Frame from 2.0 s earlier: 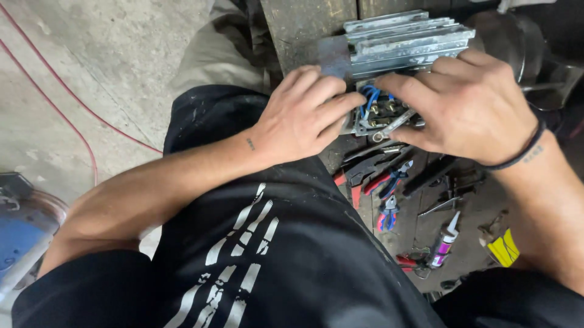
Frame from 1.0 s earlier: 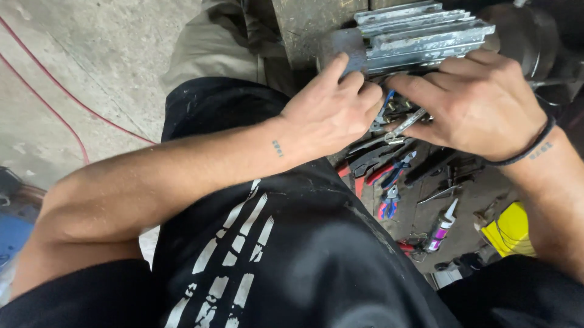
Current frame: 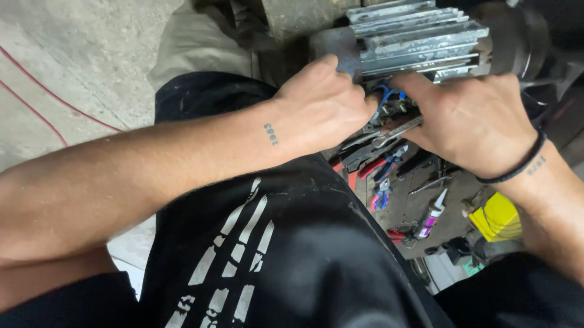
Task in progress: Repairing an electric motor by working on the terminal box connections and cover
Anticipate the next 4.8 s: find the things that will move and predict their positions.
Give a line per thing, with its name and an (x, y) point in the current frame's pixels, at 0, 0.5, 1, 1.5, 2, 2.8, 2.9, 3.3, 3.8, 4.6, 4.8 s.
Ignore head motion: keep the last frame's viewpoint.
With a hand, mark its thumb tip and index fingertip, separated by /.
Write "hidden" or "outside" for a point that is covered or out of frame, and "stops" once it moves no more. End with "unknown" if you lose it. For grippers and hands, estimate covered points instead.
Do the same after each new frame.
small silver combination wrench: (401, 128) (398, 123) (414, 107) (397, 131) (397, 127) (399, 129) (403, 133) (405, 135) (380, 133) (353, 115) (348, 115)
blue terminal wires: (384, 95) (380, 97) (391, 93) (391, 90) (391, 89) (394, 96) (393, 96) (392, 96) (395, 93) (404, 104) (401, 102)
left hand: (350, 112)/(355, 109) (361, 91)/(369, 80) (380, 101)/(387, 84) (374, 91)/(390, 80) (370, 81)/(385, 76) (378, 97)/(387, 83) (381, 98)/(384, 84) (372, 94)/(382, 84) (381, 99)/(393, 83) (397, 99)/(405, 94) (393, 95)/(403, 90)
right hand: (385, 127)/(403, 79) (387, 133)/(415, 84) (393, 132)/(411, 74) (394, 114)/(394, 91) (385, 120)/(398, 90) (385, 127)/(400, 94) (405, 115)/(401, 94) (407, 124)/(391, 89) (375, 122)/(399, 102) (358, 113)/(381, 106) (353, 112)/(379, 109)

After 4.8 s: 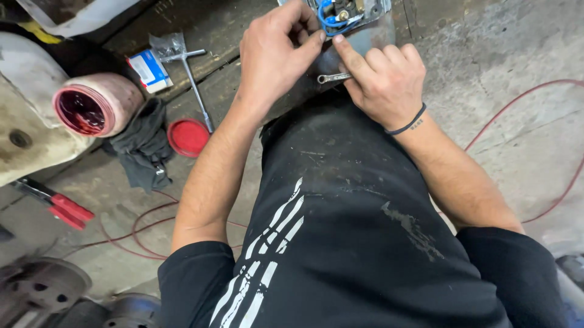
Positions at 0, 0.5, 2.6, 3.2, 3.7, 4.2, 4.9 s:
small silver combination wrench: (340, 77) (341, 73) (418, 46) outside outside outside hidden
red and black screwdriver: hidden hidden hidden outside outside outside (334, 104)
left hand: (317, 36)/(310, 33) (318, 30)/(306, 32) (325, 34)/outside (338, 30)/outside (343, 33)/outside unknown
right hand: (344, 60)/(338, 34) (340, 59)/(340, 31) (410, 55)/(416, 45) outside outside outside (332, 152)/(347, 128)

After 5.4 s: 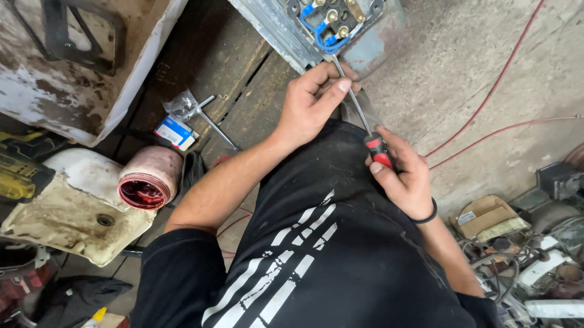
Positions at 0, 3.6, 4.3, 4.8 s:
red and black screwdriver: (366, 126) (359, 122) (364, 120) (366, 107)
right hand: (373, 163)/(379, 130) (366, 158)/(367, 130) (374, 153)/(374, 122) (382, 131)/(369, 114)

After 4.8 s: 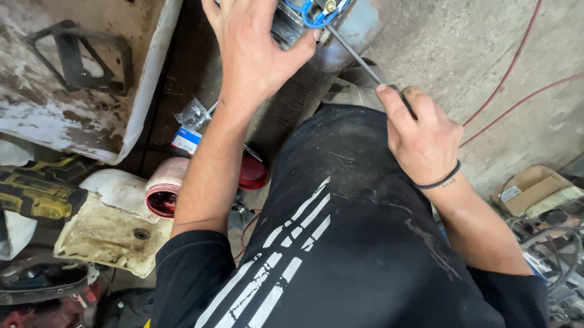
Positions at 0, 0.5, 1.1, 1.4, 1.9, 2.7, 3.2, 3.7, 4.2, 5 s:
red and black screwdriver: (378, 82) (457, 55) outside outside outside outside outside outside (468, 2) (451, 11)
left hand: (314, 35)/outside (335, 32)/outside (344, 47)/(335, 21) (347, 32)/(334, 23) (342, 16)/(329, 20) (346, 42)/(331, 31) (362, 45)/(352, 15) (356, 44)/(342, 17) (353, 50)/(342, 12) (340, 64)/(341, 13)
right hand: (399, 105)/(382, 88) (445, 74)/(463, 50) outside (384, 16)/(365, 7) (381, 32)/(361, 6) (387, 43)/(366, 4) outside outside (497, 16)/outside (472, 28)/outside

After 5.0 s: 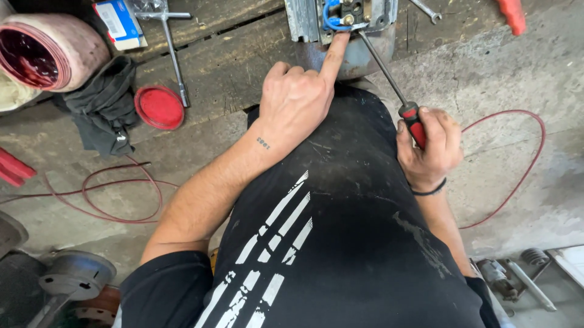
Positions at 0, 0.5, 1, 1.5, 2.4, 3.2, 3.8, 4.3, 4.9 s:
red and black screwdriver: (401, 98) (387, 88) (382, 92) (382, 88) (379, 86) (390, 93) (373, 92) (372, 93) (375, 83)
left hand: (313, 73)/(342, 35) (315, 70)/(344, 33) (309, 68)/(340, 33) (321, 71)/(338, 33) (316, 76)/(359, 38) (305, 46)/(329, 26) (297, 55)/(328, 29) (317, 27)/(311, 13) (307, 21)/(308, 4)
right hand: (404, 122)/(423, 111) (387, 117)/(396, 97) (385, 133)/(392, 102) (391, 140)/(391, 107) (388, 135)/(388, 100) (393, 129)/(398, 104) (384, 130)/(382, 102) (378, 128)/(380, 101) (385, 133)/(386, 98)

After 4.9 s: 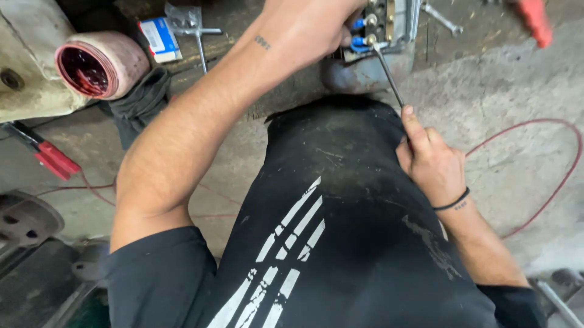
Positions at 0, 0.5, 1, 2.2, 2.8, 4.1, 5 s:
red and black screwdriver: (398, 97) (418, 111) (478, 6) hidden hidden hidden hidden
square metal terminal box housing: hidden hidden hidden outside (303, 38) (448, 29) (429, 7)
left hand: (334, 40)/(336, 25) (346, 52)/(342, 26) (355, 60)/(344, 6) outside (285, 94)/outside (372, 59)/outside (361, 45)/(346, 6)
right hand: (406, 144)/(408, 111) (414, 137)/(430, 109) (470, 39)/outside (454, 78)/(470, 57) (330, 118)/outside (441, 90)/outside (437, 69)/outside

